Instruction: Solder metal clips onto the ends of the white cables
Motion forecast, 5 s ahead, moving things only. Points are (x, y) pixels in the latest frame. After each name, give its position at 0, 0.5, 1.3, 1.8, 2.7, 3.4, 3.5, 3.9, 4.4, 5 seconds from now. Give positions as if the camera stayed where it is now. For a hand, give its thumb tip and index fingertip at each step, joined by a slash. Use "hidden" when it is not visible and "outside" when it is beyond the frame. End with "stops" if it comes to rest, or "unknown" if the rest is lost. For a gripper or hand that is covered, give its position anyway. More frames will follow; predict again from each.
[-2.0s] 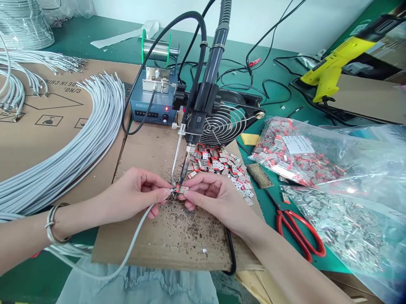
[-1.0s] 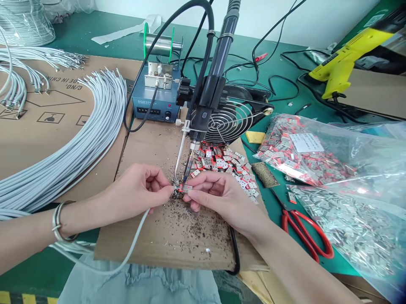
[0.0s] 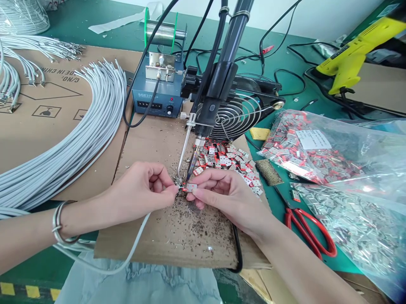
white cable: (133, 249) (133, 249) (137, 259) (136, 261) (137, 257) (133, 249) stops
metal clip with red insert: (190, 187) (189, 188) (189, 206) (185, 210) (189, 200) (186, 188) stops
left hand: (177, 194)/(169, 195) (176, 192)/(168, 195) (183, 208)/(172, 215) (183, 209)/(174, 218) (182, 202)/(174, 208) (175, 193)/(170, 197) stops
right hand: (192, 193)/(191, 186) (188, 192)/(190, 186) (200, 209)/(187, 208) (192, 209)/(185, 213) (188, 202)/(188, 198) (187, 188)/(187, 185) stops

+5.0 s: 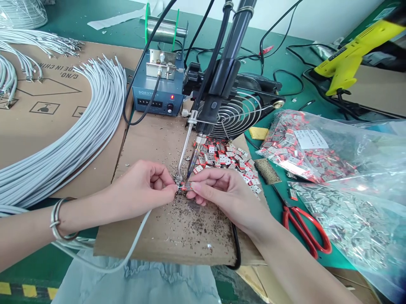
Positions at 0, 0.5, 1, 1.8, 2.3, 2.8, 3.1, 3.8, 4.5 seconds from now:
white cable: (133, 247) (133, 249) (133, 250) (138, 249) (135, 250) (137, 249) (137, 251) outside hidden
metal clip with red insert: (187, 187) (189, 188) (188, 189) (185, 188) (187, 187) (186, 188) (187, 190) (220, 287) outside
left hand: (176, 193)/(171, 196) (177, 190)/(170, 196) (177, 190)/(170, 196) (179, 190)/(170, 196) (180, 186)/(171, 192) (180, 190)/(170, 194) (181, 190)/(171, 198) (188, 265)/(184, 280) outside
right hand: (188, 186)/(189, 184) (189, 187)/(190, 185) (189, 189)/(191, 187) (186, 189)/(187, 188) (189, 188)/(189, 186) (187, 189)/(188, 187) (188, 192)/(189, 191) (214, 300)/(224, 282) outside

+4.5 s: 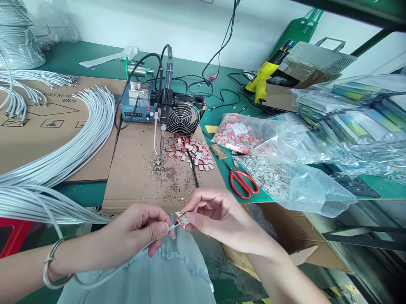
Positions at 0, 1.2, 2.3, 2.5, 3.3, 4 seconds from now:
white cable: (111, 275) (122, 233) (134, 200) (134, 198) (134, 197) (134, 201)
metal clip with red insert: (183, 220) (177, 205) (163, 160) (164, 159) (164, 159) (167, 165)
left hand: (175, 223)/(168, 241) (167, 210)/(166, 217) (157, 165)/(155, 171) (158, 165)/(156, 170) (158, 165)/(156, 169) (162, 170)/(160, 176)
right hand: (182, 224)/(187, 220) (177, 204)/(181, 207) (162, 158)/(165, 161) (163, 157)/(165, 160) (163, 158)/(166, 161) (166, 164)/(169, 166)

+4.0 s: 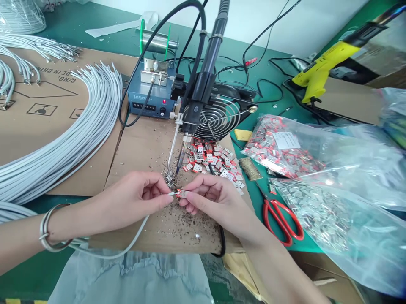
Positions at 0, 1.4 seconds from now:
right hand: (181, 195)/(184, 195) (296, 256)/(281, 234)

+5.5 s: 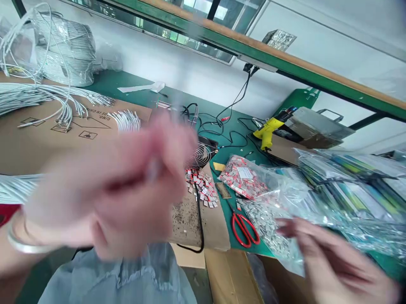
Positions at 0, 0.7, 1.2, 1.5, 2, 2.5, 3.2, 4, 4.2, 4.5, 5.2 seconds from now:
white cable: (154, 169) (104, 246) (106, 247) (110, 248) (113, 247) (108, 251) (108, 254) (110, 253) (111, 256) (110, 255) (114, 255)
left hand: (151, 138)/(178, 177) (169, 258)/(162, 266) (165, 252)/(163, 267) (166, 260)/(163, 268) (164, 249)/(160, 259) (162, 260)/(155, 280) (161, 269)/(153, 291) (160, 261)/(156, 272) (162, 263)/(159, 276) (160, 262)/(154, 273) (165, 265)/(155, 274)
right hand: (290, 232)/(290, 222) (166, 248)/(167, 256) (167, 254)/(168, 257) (168, 250)/(176, 259) (167, 241)/(169, 252) (160, 262)/(161, 271) (158, 270)/(163, 275) (160, 255)/(166, 260) (170, 243)/(178, 260) (161, 256)/(163, 252) (166, 252)/(169, 266)

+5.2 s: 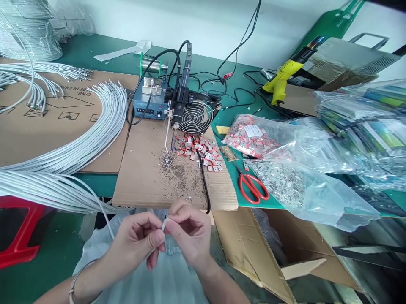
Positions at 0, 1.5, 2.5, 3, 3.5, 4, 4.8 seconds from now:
white cable: (111, 231) (120, 205) (136, 190) stops
metal clip with red insert: hidden (196, 163) (175, 155) stops
left hand: (167, 232)/(159, 241) (163, 162)/(158, 167) (169, 157)/(167, 162) stops
right hand: (167, 220)/(172, 232) (196, 163)/(194, 162) (173, 155)/(175, 156) stops

